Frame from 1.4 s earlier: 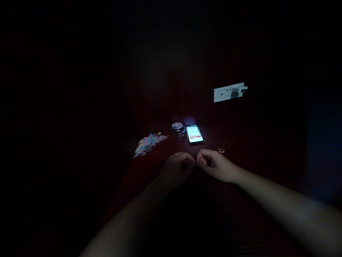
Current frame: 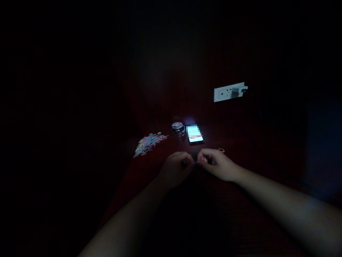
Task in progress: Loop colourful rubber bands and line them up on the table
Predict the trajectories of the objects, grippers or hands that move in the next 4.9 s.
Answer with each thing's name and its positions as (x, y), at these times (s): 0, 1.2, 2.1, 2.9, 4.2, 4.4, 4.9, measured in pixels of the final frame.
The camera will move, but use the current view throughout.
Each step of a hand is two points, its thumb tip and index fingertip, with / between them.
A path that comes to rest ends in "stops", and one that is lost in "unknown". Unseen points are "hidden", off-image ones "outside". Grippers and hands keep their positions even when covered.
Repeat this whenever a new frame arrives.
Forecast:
left hand: (193, 164)/(193, 165) (192, 166)/(193, 168) (187, 159)/(186, 162) (194, 167)/(193, 167) (193, 167)/(192, 167) (194, 166)/(193, 166) (194, 163)/(193, 165)

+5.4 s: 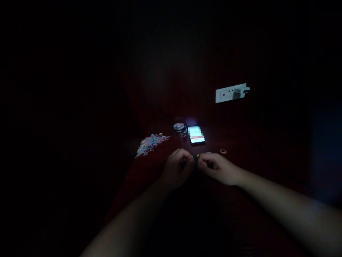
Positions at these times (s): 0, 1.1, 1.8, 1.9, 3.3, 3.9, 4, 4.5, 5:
small blue rubber band: (196, 162) (195, 165) (194, 162) (192, 162) (184, 164) (177, 167) (177, 167) stops
left hand: (192, 159)/(190, 162) (194, 165)/(192, 167) (190, 161)/(188, 165) (186, 160)/(184, 163) (181, 162)/(184, 162) (175, 166)/(179, 167) (174, 167)/(178, 167) (173, 159)/(175, 159) (151, 154)/(152, 146)

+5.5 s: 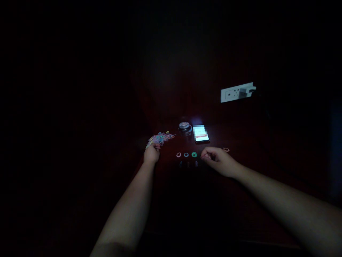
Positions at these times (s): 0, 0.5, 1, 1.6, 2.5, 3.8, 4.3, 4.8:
small pastel rubber band: hidden (160, 146) (191, 153) (199, 158) (199, 160) (198, 158) (198, 158) (191, 159)
left hand: (158, 150)/(160, 147) (159, 148)/(161, 147) (190, 154)/(189, 153) (198, 160)/(196, 158) (197, 164)/(199, 163) (196, 159)/(196, 160) (195, 157)/(195, 158) (189, 160)/(191, 161)

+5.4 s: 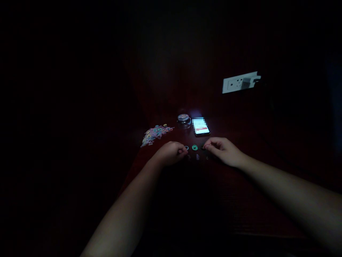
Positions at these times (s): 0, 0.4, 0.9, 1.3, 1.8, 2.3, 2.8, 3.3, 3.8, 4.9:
left hand: (185, 154)/(187, 154) (187, 154)/(188, 155) (188, 154)/(190, 156) (187, 155)/(189, 157) (188, 154)/(189, 155) (197, 154)/(198, 155) (184, 153)/(191, 152) (188, 156)/(190, 157) (186, 158)/(194, 158) (191, 158)/(193, 158)
right hand: (203, 146)/(206, 151) (204, 147)/(206, 151) (204, 147)/(206, 151) (204, 147)/(206, 151) (204, 147)/(206, 151) (202, 147)/(203, 151) (203, 147)/(204, 151) (202, 152)/(199, 153) (205, 153)/(195, 154) (202, 158)/(198, 158)

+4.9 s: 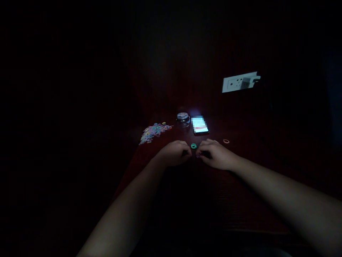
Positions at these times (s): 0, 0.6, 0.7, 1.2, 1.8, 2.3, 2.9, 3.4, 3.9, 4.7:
right hand: (200, 157)/(196, 157) (199, 155)/(196, 156) (199, 154)/(196, 155) (200, 152)/(199, 154) (198, 153)/(196, 155) (197, 155)/(194, 157) (198, 155)/(194, 156) (202, 157)/(192, 158) (202, 154)/(194, 156) (208, 150)/(205, 153)

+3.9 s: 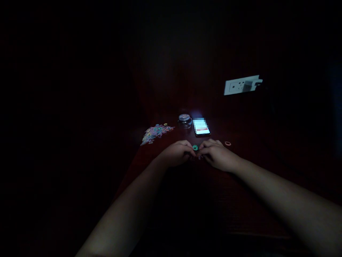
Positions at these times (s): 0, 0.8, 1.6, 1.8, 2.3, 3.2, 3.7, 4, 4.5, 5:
left hand: (188, 157)/(196, 157) (185, 156)/(188, 154) (182, 159)/(185, 161) (180, 159)/(184, 160) (181, 156)/(184, 156) (183, 157)/(181, 152) (183, 153)/(180, 151) (179, 146)/(178, 146) (174, 146)/(171, 148) (172, 147)/(167, 141)
right hand: (204, 155)/(195, 157) (209, 152)/(207, 154) (209, 159)/(208, 162) (215, 159)/(213, 161) (222, 160)/(220, 160) (206, 156)/(204, 160) (213, 149)/(206, 148) (217, 153)/(217, 152) (216, 149)/(215, 149) (218, 147)/(216, 147)

